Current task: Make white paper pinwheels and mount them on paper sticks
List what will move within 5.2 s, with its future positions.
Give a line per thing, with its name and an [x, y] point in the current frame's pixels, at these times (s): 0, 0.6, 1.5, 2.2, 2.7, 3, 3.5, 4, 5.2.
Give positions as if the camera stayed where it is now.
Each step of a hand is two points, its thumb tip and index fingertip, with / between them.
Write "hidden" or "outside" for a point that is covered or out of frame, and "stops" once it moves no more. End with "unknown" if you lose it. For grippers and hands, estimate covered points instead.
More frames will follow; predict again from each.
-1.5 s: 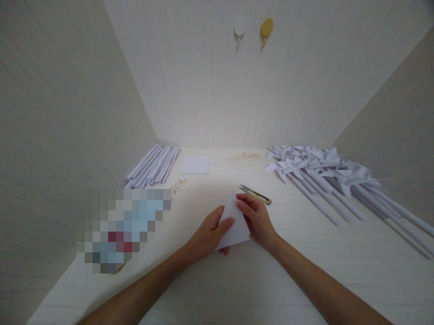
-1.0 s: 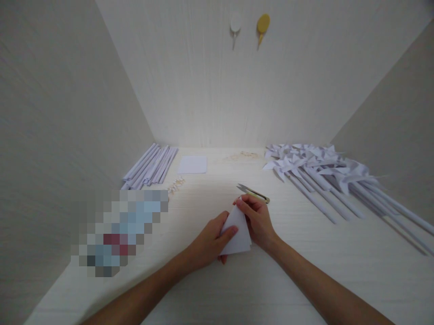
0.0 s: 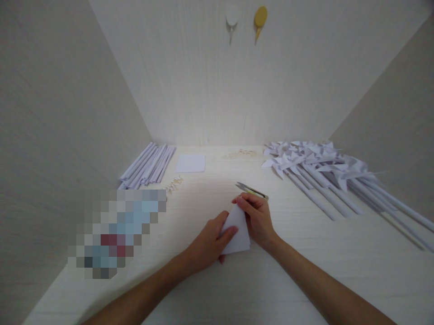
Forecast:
folded white paper sheet: [239, 233] [239, 233] [237, 224] [231, 205] [230, 204] [230, 203] [230, 204] [230, 203] [225, 203]
left hand: [238, 227]/[235, 229] [239, 228]/[233, 231] [235, 225]/[233, 228] [208, 196]/[210, 191] [207, 195]/[210, 190] [205, 195]/[211, 193] [204, 194]/[211, 192] [204, 195]/[211, 192] [200, 191]/[206, 193]
right hand: [236, 198]/[234, 204] [237, 198]/[233, 203] [242, 192]/[234, 197] [253, 184]/[246, 187] [254, 184]/[246, 186] [253, 184]/[246, 186] [253, 184]/[246, 186] [253, 184]/[246, 186] [250, 185]/[242, 188]

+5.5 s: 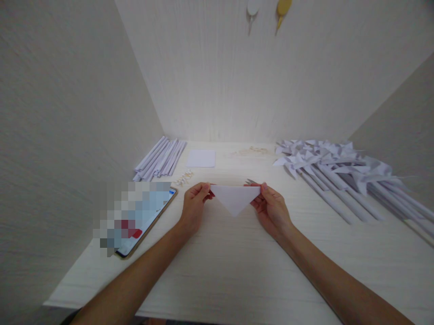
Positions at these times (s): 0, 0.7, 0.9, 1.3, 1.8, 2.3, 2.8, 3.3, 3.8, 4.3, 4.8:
folded white paper sheet: [235, 198] [233, 200] [233, 202] [247, 199] [239, 229] [241, 229] [239, 224] [242, 217] [246, 214] [240, 225] [232, 222]
left hand: [212, 184]/[214, 190] [213, 183]/[211, 190] [214, 184]/[212, 192] [216, 185]/[215, 194] [238, 201]/[231, 220] [239, 206]/[227, 221] [236, 203]/[224, 218] [237, 204]/[219, 220] [235, 203]/[216, 219] [236, 203]/[226, 223] [228, 197]/[222, 214]
right hand: [261, 181]/[253, 186] [259, 182]/[252, 188] [259, 184]/[253, 190] [267, 179]/[261, 186] [248, 192]/[238, 200] [246, 194]/[239, 201] [240, 197]/[247, 209] [247, 192]/[248, 202] [250, 189]/[250, 196] [242, 195]/[246, 205] [237, 201]/[239, 210]

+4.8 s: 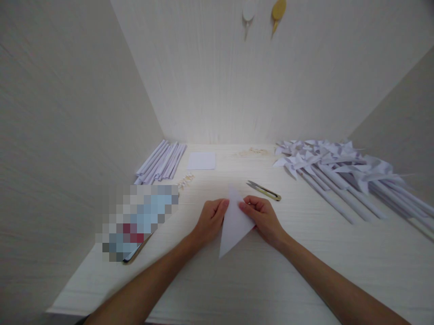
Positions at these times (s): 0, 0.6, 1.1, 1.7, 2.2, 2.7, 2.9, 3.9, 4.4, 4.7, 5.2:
folded white paper sheet: [234, 225] [232, 231] [230, 235] [228, 237] [229, 236] [229, 233] [231, 236] [231, 231] [233, 225] [233, 225] [234, 219]
left hand: [229, 199]/[223, 216] [226, 199]/[219, 215] [223, 198]/[215, 215] [217, 196]/[212, 213] [218, 193]/[214, 211] [221, 194]/[215, 214] [223, 196]/[214, 216] [224, 197]/[218, 218] [228, 199]/[222, 219] stops
right hand: [238, 203]/[241, 212] [233, 210]/[238, 218] [230, 216]/[237, 224] [228, 218]/[234, 225] [229, 216]/[236, 224] [229, 214]/[235, 222] [229, 214]/[235, 223] [232, 209]/[235, 216] [235, 204]/[236, 211] [236, 203]/[236, 210] [237, 202]/[238, 214]

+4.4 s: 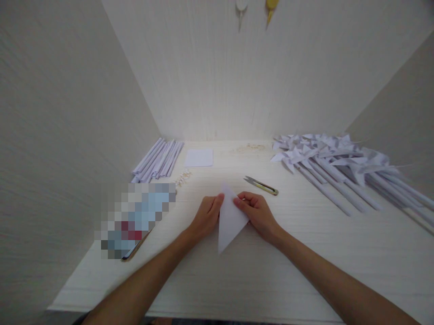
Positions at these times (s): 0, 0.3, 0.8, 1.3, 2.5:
folded white paper sheet: [231, 220] [231, 219] [231, 213] [232, 207] [237, 197]
left hand: [225, 194]/[220, 214] [227, 197]/[220, 216] [227, 196]/[222, 216] [229, 197]/[229, 221] [228, 196]/[225, 217]
right hand: [232, 199]/[233, 206] [232, 198]/[234, 205] [234, 197]/[235, 209] [236, 195]/[237, 209] [244, 187]/[243, 198]

